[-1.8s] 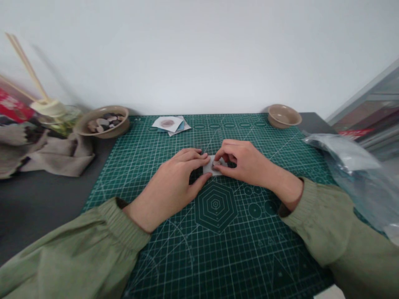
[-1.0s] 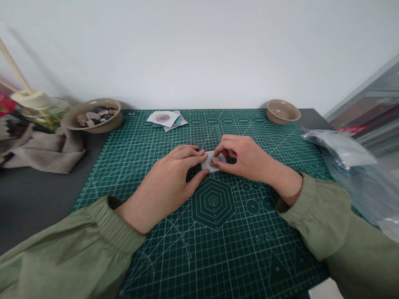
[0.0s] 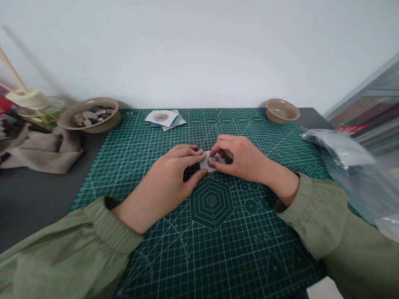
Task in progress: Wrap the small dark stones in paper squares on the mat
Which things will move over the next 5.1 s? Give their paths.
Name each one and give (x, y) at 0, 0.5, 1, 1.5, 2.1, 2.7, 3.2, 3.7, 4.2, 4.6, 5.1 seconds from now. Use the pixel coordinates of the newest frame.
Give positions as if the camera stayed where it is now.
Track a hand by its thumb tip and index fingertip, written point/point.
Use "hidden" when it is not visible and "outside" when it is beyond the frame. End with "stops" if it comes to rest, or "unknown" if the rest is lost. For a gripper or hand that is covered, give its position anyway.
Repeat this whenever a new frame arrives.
white sandpaper square with blue back: (209, 162) (210, 161) (209, 162) (210, 161) (210, 161) (210, 161) (207, 156) (201, 156) (192, 138) (190, 141) (180, 135)
small dark stone: (212, 159) (216, 163) (210, 160) (213, 163) (210, 160) (216, 159) (232, 129) (227, 141) (230, 130) (222, 136) (212, 160)
left hand: (206, 170)/(209, 156) (206, 169)/(209, 157) (207, 170)/(209, 155) (206, 169)/(208, 155) (205, 169)/(209, 155) (206, 170)/(209, 155) (200, 166)/(202, 153) (192, 157)/(193, 143) (180, 145)/(187, 147) (186, 148)/(188, 140) (209, 168)/(210, 154)
right hand: (212, 163)/(212, 159) (216, 167)/(217, 164) (210, 164)/(212, 160) (214, 167)/(215, 163) (209, 164)/(211, 161) (216, 163)/(217, 159) (232, 135)/(232, 131) (226, 143)/(228, 141) (231, 133)/(231, 131) (221, 140)/(221, 137) (218, 170)/(216, 153)

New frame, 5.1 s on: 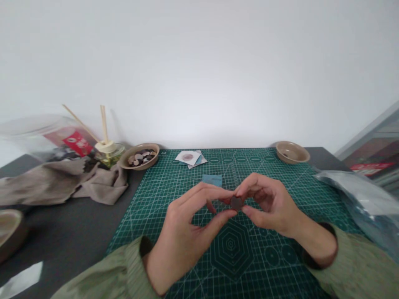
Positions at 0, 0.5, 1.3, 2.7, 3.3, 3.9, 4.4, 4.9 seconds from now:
small dark stone: (236, 203) (231, 204) (233, 206) (233, 206) (232, 205) (233, 206) (232, 206) (234, 191)
left hand: (233, 210)/(235, 199) (227, 209)/(229, 202) (225, 211)/(229, 203) (225, 211)/(231, 202) (224, 209)/(231, 200) (225, 210)/(229, 202) (227, 210)/(229, 203) (210, 200)/(215, 189)
right hand: (241, 212)/(239, 197) (238, 213)/(231, 197) (238, 214)/(235, 200) (238, 214)/(235, 198) (238, 215)/(233, 197) (237, 214)/(233, 196) (236, 216)/(231, 200) (235, 199)/(231, 190)

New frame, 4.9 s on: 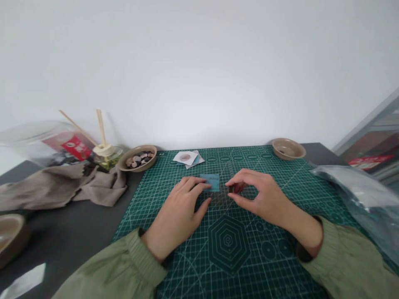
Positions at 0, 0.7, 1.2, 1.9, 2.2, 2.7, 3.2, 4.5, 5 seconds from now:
white sandpaper square with blue back: (209, 183) (209, 183) (210, 183) (211, 185) (211, 183) (210, 181) (211, 181) (210, 182) (218, 169)
small dark stone: (230, 189) (228, 189) (229, 189) (234, 180) (235, 176) (236, 175) (236, 175) (238, 172) (240, 171)
left hand: (208, 199)/(213, 188) (213, 201)/(215, 181) (214, 198)/(214, 175) (213, 191)/(211, 170) (212, 189)/(209, 169) (210, 189)/(207, 175) (210, 189)/(206, 175) (212, 186)/(218, 174) (220, 174)/(212, 169)
right hand: (231, 196)/(227, 188) (229, 197)/(227, 188) (230, 196)/(225, 187) (233, 185)/(232, 180) (234, 182)/(234, 177) (235, 180)/(235, 174) (236, 180)/(235, 175) (238, 177)/(237, 172) (237, 176)/(238, 171)

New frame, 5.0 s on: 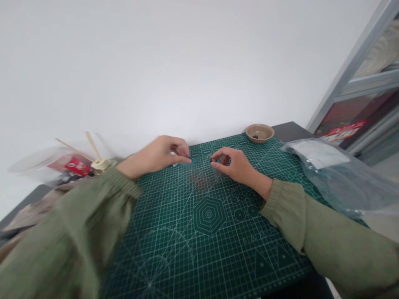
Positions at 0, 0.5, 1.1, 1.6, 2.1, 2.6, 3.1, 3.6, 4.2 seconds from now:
white sandpaper square with blue back: (190, 162) (194, 189) (205, 182) stops
small dark stone: (213, 160) (212, 165) (208, 179) (209, 181) (208, 181) (209, 181) (209, 183) (206, 183) (207, 180)
left hand: (195, 166)/(190, 164) (187, 201)/(190, 178) (204, 190)/(206, 179) (202, 190)/(207, 179) stops
right hand: (212, 165)/(212, 161) (211, 170)/(211, 165) (207, 185)/(207, 181) (208, 184)/(209, 180) (207, 184)/(208, 181) (208, 184)/(209, 180) (209, 185)/(210, 183) (206, 186)/(207, 184) (207, 183)/(208, 181)

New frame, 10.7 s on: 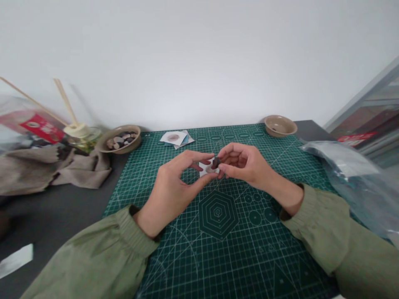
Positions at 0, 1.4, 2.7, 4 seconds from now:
left hand: (215, 175)/(214, 158) (209, 176)/(209, 169) stops

